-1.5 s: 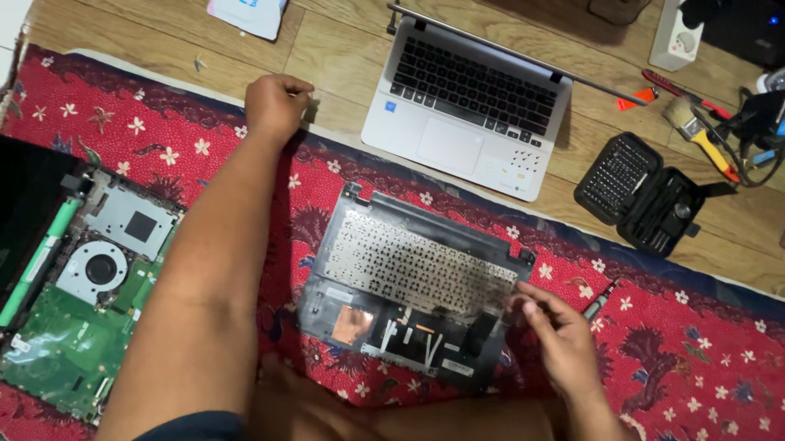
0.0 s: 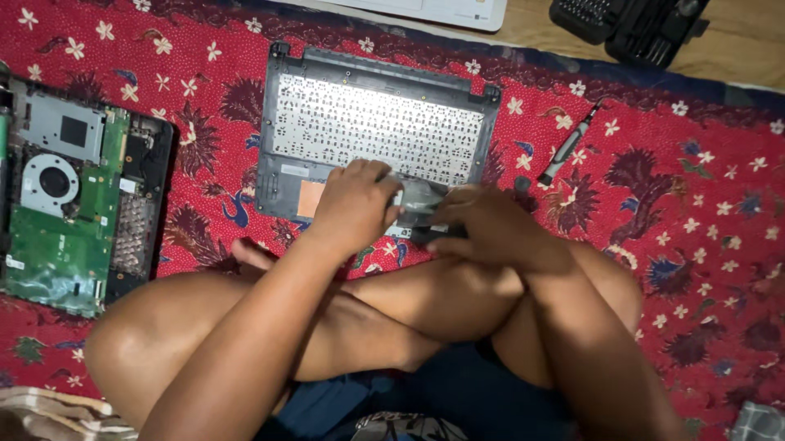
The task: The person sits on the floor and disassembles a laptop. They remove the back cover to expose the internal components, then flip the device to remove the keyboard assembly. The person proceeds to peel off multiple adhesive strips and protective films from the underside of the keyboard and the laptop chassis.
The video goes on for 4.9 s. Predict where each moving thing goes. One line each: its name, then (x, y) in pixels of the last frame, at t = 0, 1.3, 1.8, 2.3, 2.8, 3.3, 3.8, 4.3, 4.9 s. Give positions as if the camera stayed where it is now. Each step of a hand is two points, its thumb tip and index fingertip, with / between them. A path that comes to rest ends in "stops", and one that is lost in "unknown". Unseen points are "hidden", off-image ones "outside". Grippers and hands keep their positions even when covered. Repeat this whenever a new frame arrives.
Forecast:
clear plastic film sheet: (420, 203) (410, 212) (407, 210) (406, 213) (408, 215) (403, 208) (412, 206) (411, 203) (433, 204)
thin clear adhesive strip: hidden hidden hidden hidden hidden hidden (428, 168) (500, 162) (439, 160)
left hand: (398, 213)/(396, 190) (384, 184)/(389, 182) (384, 184)/(383, 178) (383, 184)/(385, 178) (387, 185)/(376, 175) (386, 184)/(375, 178) (383, 196)/(373, 172) (376, 196)/(374, 159) (445, 188)/(436, 156)
right hand: (437, 244)/(437, 226) (430, 203)/(425, 178) (415, 187)/(414, 181) (416, 183)/(414, 177) (420, 187)/(418, 182) (419, 176)/(420, 176) (439, 159)/(432, 165) (532, 115)/(524, 120) (457, 151)/(443, 151)

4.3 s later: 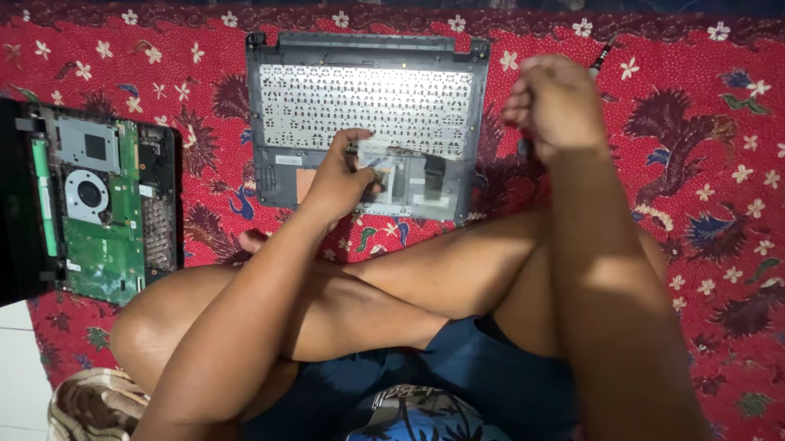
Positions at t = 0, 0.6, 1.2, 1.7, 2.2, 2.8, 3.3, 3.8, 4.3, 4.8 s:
clear plastic film sheet: (411, 179) (408, 179) (396, 173) (402, 156) (386, 151) (379, 137) (373, 135) (386, 140) (408, 127) (405, 153)
thin clear adhesive strip: (497, 123) (413, 131) (408, 142) hidden hidden outside outside hidden hidden hidden
left hand: (372, 176)/(367, 137) (419, 161)/(404, 126) (400, 151)/(401, 142) (348, 114)/(361, 144) (275, 81)/(281, 86) outside outside (365, 170)/(372, 185) (360, 142)/(374, 152) (377, 150)/(382, 133)
right hand: (527, 64)/(518, 71) (434, 118)/(420, 120) (423, 138)/(408, 148) (402, 179)/(403, 103) (405, 156)/(395, 119) (411, 165)/(396, 127) (406, 156)/(395, 139) (422, 182)/(406, 168) (441, 115)/(438, 70) (425, 180)/(409, 169)

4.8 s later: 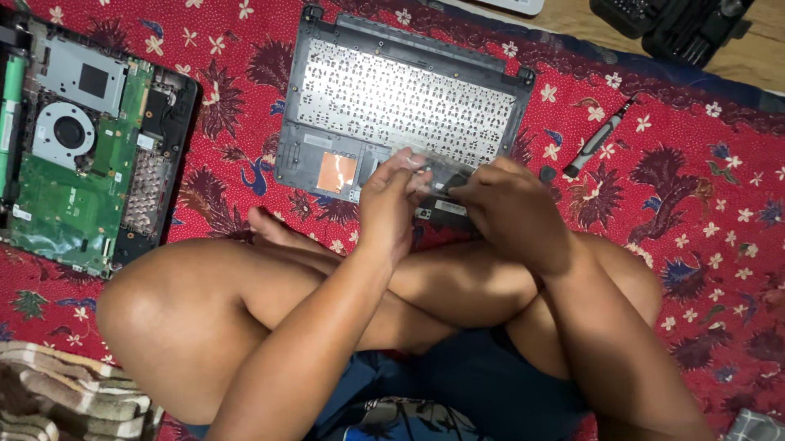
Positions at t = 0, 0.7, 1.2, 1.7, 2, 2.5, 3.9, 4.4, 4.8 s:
clear plastic film sheet: (442, 175) (431, 186) (430, 172) (440, 172) (442, 175) (440, 174) (425, 135) (418, 139) (411, 138)
thin clear adhesive strip: hidden hidden (426, 150) (511, 146) (547, 145) (497, 135) (346, 2) outside outside
left hand: (409, 165)/(411, 148) (406, 171)/(410, 151) (401, 160)/(406, 158) (397, 158)/(402, 157) (394, 161)/(398, 159) (404, 162)/(389, 137) outside/(345, 33) outside outside
right hand: (465, 206)/(453, 192) (413, 151)/(411, 146) (430, 139)/(433, 140) (530, 137)/(533, 140) (598, 129)/(600, 131) (515, 111)/(502, 115) (457, 131)/(450, 121) (447, 138)/(442, 123) (439, 142)/(435, 123)

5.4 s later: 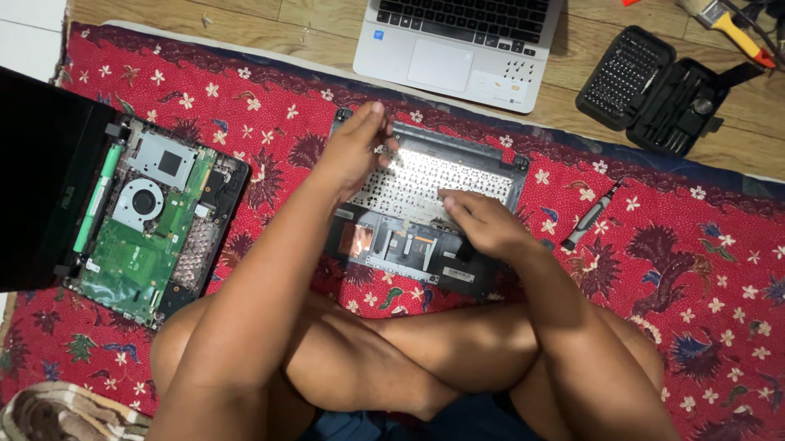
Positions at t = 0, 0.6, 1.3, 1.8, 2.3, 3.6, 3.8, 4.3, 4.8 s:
clear plastic film sheet: (427, 208) (425, 203) (427, 200) (420, 206) (425, 209) (431, 225) (428, 227) (432, 228) (434, 232)
thin clear adhesive strip: (324, 76) (303, 49) hidden hidden hidden hidden hidden hidden hidden
left hand: (379, 106)/(388, 122) (305, 62)/(303, 52) (304, 79)/(303, 56) (288, 94)/(282, 71) (293, 98)/(287, 91) (374, 207)/(373, 158) (379, 210)/(379, 162) (427, 227)/(429, 177) (344, 149)/(335, 103)
right hand: (449, 203)/(442, 195) (449, 195)/(443, 189) (449, 188)/(441, 185) (444, 197)/(440, 190) (439, 217)/(445, 199) (440, 237)/(447, 228) (440, 238)/(451, 230) (443, 239)/(448, 224) (444, 242)/(449, 222)

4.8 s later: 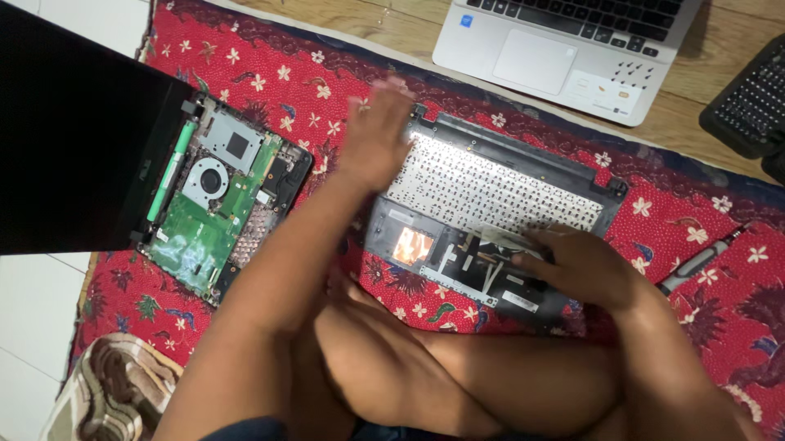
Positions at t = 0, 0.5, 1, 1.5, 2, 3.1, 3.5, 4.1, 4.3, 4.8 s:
left hand: (414, 141)/(409, 89) (358, 98)/(350, 88) (335, 71)/(327, 111) (306, 46)/(363, 62) (378, 22)/(371, 20) (511, 258)/(505, 278) (490, 251)/(485, 257) (488, 243)/(488, 233) (494, 248)/(495, 238) (486, 241)/(493, 241)
right hand: (517, 260)/(525, 234) (518, 258)/(528, 240) (518, 258)/(526, 232) (517, 257)/(525, 232) (520, 259)/(531, 240) (548, 296)/(549, 249) (554, 311)/(547, 261) (507, 245)/(502, 230) (504, 242)/(502, 233) (503, 239)/(507, 235)

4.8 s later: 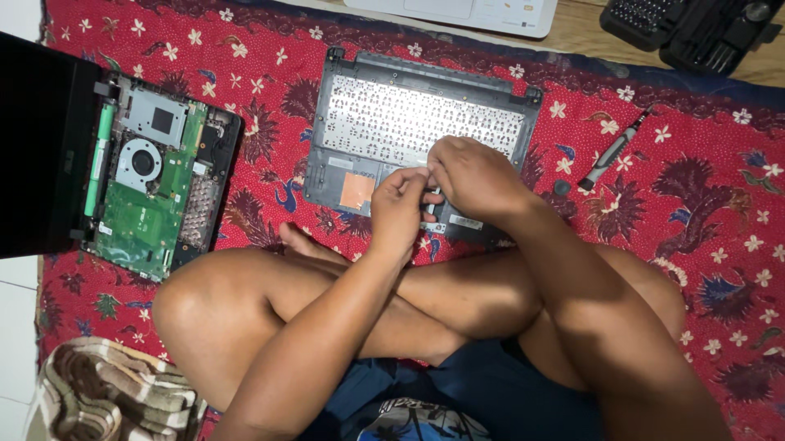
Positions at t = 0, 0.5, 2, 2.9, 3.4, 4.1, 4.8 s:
clear plastic film sheet: (435, 186) (457, 185) (469, 153) (455, 143) (436, 141) (430, 147) (434, 167)
thin clear adhesive strip: hidden (465, 150) (459, 127) (443, 107) (358, 24) outside hidden
left hand: (422, 174)/(430, 174) (418, 173)/(422, 183) (459, 132)/(460, 114) (441, 108)/(435, 117) (338, 13)/(336, 19) outside (357, 115)/(361, 135)
right hand: (434, 166)/(438, 162) (477, 135)/(479, 138) (477, 115)/(461, 128) (481, 111)/(455, 103) (459, 129)/(453, 120) (449, 147)/(443, 134) (467, 183)/(464, 153)

